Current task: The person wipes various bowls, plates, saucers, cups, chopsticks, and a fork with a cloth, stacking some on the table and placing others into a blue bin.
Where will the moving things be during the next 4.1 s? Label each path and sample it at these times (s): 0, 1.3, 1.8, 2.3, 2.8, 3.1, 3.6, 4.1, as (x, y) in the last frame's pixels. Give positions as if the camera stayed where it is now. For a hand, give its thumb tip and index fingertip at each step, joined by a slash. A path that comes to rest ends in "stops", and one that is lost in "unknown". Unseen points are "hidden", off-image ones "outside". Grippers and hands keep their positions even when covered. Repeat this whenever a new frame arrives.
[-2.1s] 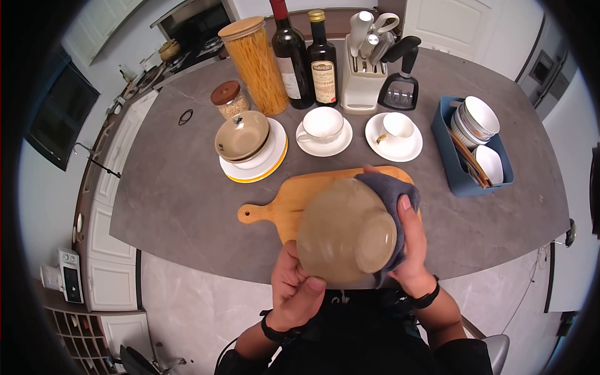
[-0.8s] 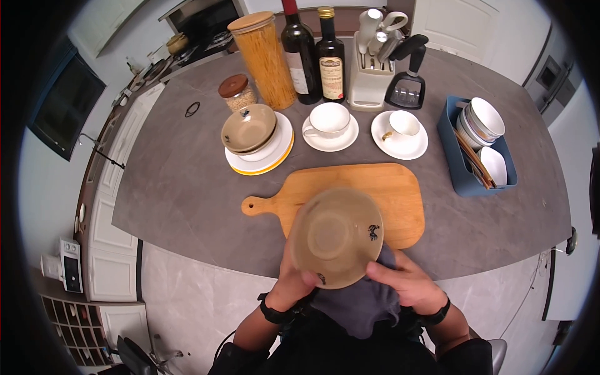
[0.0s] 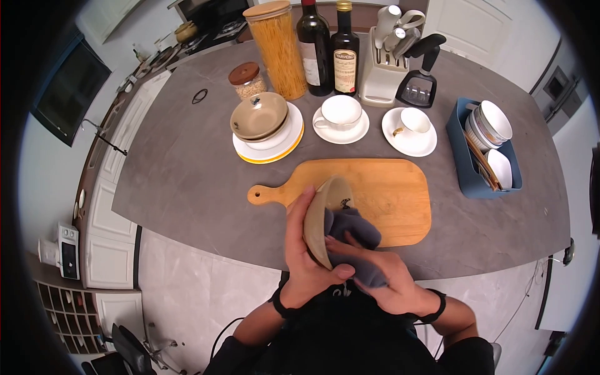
dark gray cloth: (354, 239) (455, 232) (451, 237) (434, 237) (407, 237) (380, 236) (404, 202) (378, 250)
tan ceramic bowl: (328, 220) (391, 195) (417, 187) (410, 188) stops
tan ceramic bowl: (259, 114) (259, 114) (259, 114) (259, 114) (253, 108) (351, 201) (369, 248) (354, 190)
left hand: (361, 273)/(300, 188) (368, 192)/(377, 194) (396, 192)/(393, 176) (294, 133)/(294, 118) (238, 122)/(244, 121) (343, 244)/(337, 209) (343, 303)/(337, 280) (348, 242)/(356, 233)
right hand: (355, 277)/(335, 248) (471, 223)/(452, 204) (476, 235)/(453, 214) unknown

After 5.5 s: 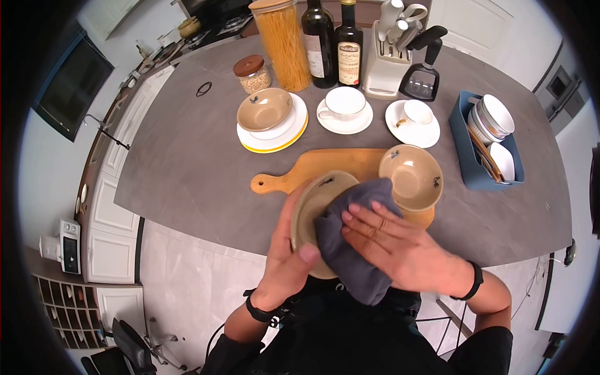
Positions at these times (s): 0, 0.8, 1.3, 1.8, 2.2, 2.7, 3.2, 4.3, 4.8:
dark gray cloth: (354, 239) (426, 206) (352, 242) (371, 235) (390, 283) (414, 278) (423, 277) (381, 243) (390, 233)
tan ceramic bowl: (326, 223) (344, 233) (361, 276) (348, 257) (347, 213) (416, 168) (416, 173) stops
left hand: (312, 246)/(311, 187) (340, 279)/(318, 192) (341, 272)/(352, 227) (356, 293)/(342, 210) (338, 255)/(312, 189) (402, 155)/(405, 163) (401, 175)/(392, 138) (352, 225)/(358, 217) (354, 226)/(341, 209)
right hand: (373, 255)/(353, 231) (448, 217)/(412, 184) (357, 253)/(358, 206) (369, 232)/(378, 227) (386, 266)/(378, 275) (391, 288)/(383, 263) (406, 289)/(394, 259) (443, 247)/(396, 228) (424, 255)/(405, 232)

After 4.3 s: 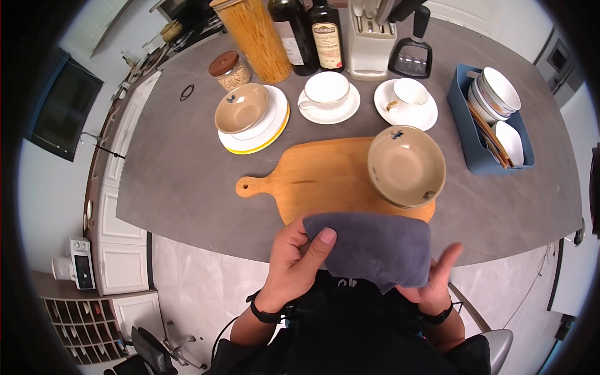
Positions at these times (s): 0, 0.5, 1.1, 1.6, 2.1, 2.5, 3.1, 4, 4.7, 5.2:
dark gray cloth: (370, 249) (379, 239) (384, 265) (409, 254) (358, 260) (367, 276) (366, 321) (327, 301) (314, 297) (365, 289)
tan ceramic bowl: (242, 109) (242, 109) (242, 109) (241, 109) (334, 285) (304, 254) (344, 266) (291, 293) (329, 324) (333, 307)
left hand: (331, 235)/(340, 223) (337, 233)/(321, 215) (328, 233)/(329, 206) (245, 136)/(243, 129) (330, 313)/(330, 304) (316, 313)/(317, 301) (350, 330)/(262, 291) (315, 341)/(265, 252) (289, 331)/(324, 268) (335, 347)/(333, 265)
right hand: (443, 250)/(390, 228) (419, 263)/(399, 233) (398, 292)/(384, 253) (462, 263)/(416, 239) (328, 279)/(319, 227) (369, 276)/(343, 222) (367, 290)/(351, 267) (333, 332)/(304, 305) (323, 354)/(291, 304) (356, 286)/(365, 266)

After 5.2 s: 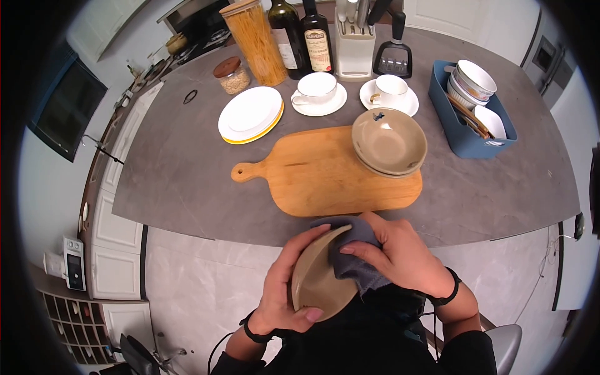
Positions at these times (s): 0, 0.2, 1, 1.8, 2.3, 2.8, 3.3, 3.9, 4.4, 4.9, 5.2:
dark gray cloth: (356, 255) (390, 265) (415, 239) (423, 238) (415, 238) (414, 239) (419, 220) (258, 245) (279, 193) (291, 240) (298, 245)
tan ceramic bowl: (322, 274) (317, 241) (391, 133) stops
white plate: (250, 113) (250, 113) (250, 113) (250, 113) (250, 113) (246, 116) (244, 147) (303, 223) (272, 233) (259, 198) (273, 211)
left hand: (325, 313)/(321, 226) (302, 282)/(293, 211) (365, 125)/(370, 109) (262, 125)/(265, 113) (249, 123)/(237, 115) (221, 125)/(219, 129) (206, 166)/(221, 149) (208, 262)/(233, 228) (205, 257)/(242, 211) (197, 253)/(237, 205) (193, 292)/(243, 207)
right hand: (346, 250)/(355, 232) (380, 250)/(366, 241) (432, 211)/(406, 212) (484, 262)/(429, 222) (460, 256)/(419, 219) (442, 239)/(421, 219) (429, 269)/(424, 203) (251, 305)/(222, 249) (285, 208)/(260, 154) (278, 288)/(263, 241) (296, 265)/(273, 237)

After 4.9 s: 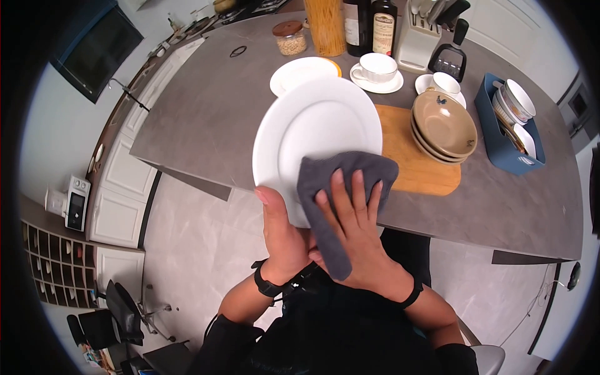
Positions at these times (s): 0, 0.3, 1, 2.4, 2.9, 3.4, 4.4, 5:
dark gray cloth: (342, 199) (352, 203) (387, 153) (445, 229) (441, 228) (437, 227) (289, 229) (378, 261)
white plate: (317, 150) (331, 165) (358, 195) (366, 128) (374, 133) stops
left hand: (248, 187)/(293, 151) (237, 229)/(308, 150) (328, 217)/(347, 184) (344, 158)/(381, 129) (378, 181)/(385, 135) (307, 94)/(296, 80) (292, 41)/(277, 34) (279, 80)/(268, 84)
right hand: (312, 250)/(317, 192) (341, 225)/(333, 188) (373, 163)/(386, 106) (463, 221)/(447, 214) (461, 220)/(445, 211) (461, 219)/(450, 207) (285, 164)/(264, 190) (398, 245)/(380, 239)

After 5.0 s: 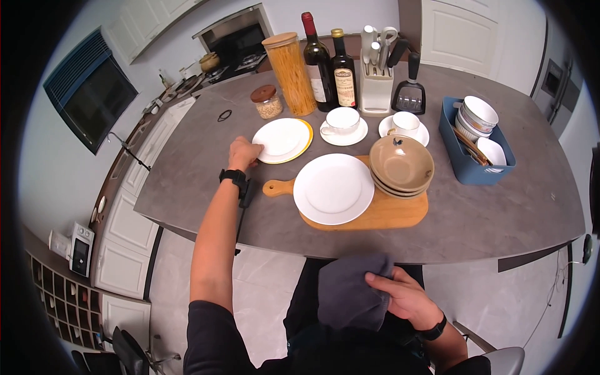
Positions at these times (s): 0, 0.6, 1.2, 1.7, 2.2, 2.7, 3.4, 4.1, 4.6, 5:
dark gray cloth: (354, 291) (337, 189) (319, 185) (312, 194) (305, 227) (375, 218) (288, 247) (336, 218) (444, 228) (456, 220)
white plate: (280, 141) (298, 194) (303, 235) (325, 244) (280, 210) (313, 225) (295, 218) (281, 202) (328, 186) (340, 183)
left hand: (260, 144)/(252, 148) (267, 191)/(290, 179) (249, 228)/(288, 206) (267, 231)/(301, 211) (227, 228)/(263, 204) (268, 226)/(294, 208) (210, 241)/(259, 216) (221, 221)/(243, 192) (319, 214)/(345, 185) (326, 212)/(356, 186)
right hand: (369, 275)/(354, 272) (329, 235)/(313, 188) (312, 219)/(284, 170) (296, 226)/(272, 186) (299, 279)/(276, 247) (361, 205)/(352, 190) (297, 301)/(264, 275) (342, 247)/(332, 195) (449, 230)/(437, 211) (465, 215)/(452, 202)

